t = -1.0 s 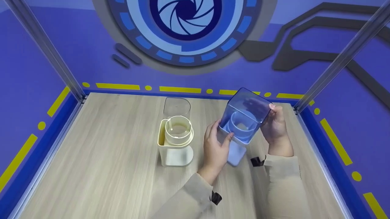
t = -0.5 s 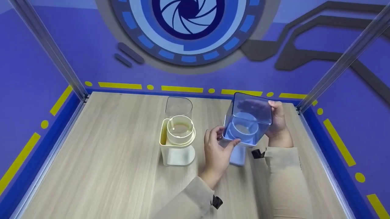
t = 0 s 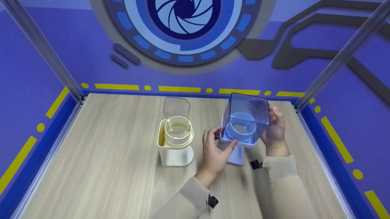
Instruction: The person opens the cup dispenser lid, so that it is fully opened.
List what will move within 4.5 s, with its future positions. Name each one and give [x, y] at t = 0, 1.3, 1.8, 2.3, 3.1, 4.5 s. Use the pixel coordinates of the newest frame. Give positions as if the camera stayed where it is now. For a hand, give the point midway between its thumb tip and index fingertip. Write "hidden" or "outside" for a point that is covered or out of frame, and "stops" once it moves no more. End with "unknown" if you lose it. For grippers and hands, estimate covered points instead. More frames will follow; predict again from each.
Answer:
translucent blue dispenser lid: [246, 116] hidden [246, 118] [246, 118] [246, 116] [279, 97]

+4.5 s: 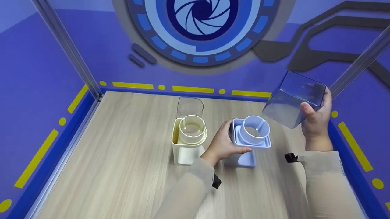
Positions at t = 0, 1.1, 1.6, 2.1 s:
translucent blue dispenser lid: [295, 99] [276, 110] [274, 114] [272, 114]
right hand: [308, 95] [286, 112] [282, 117] [281, 121]

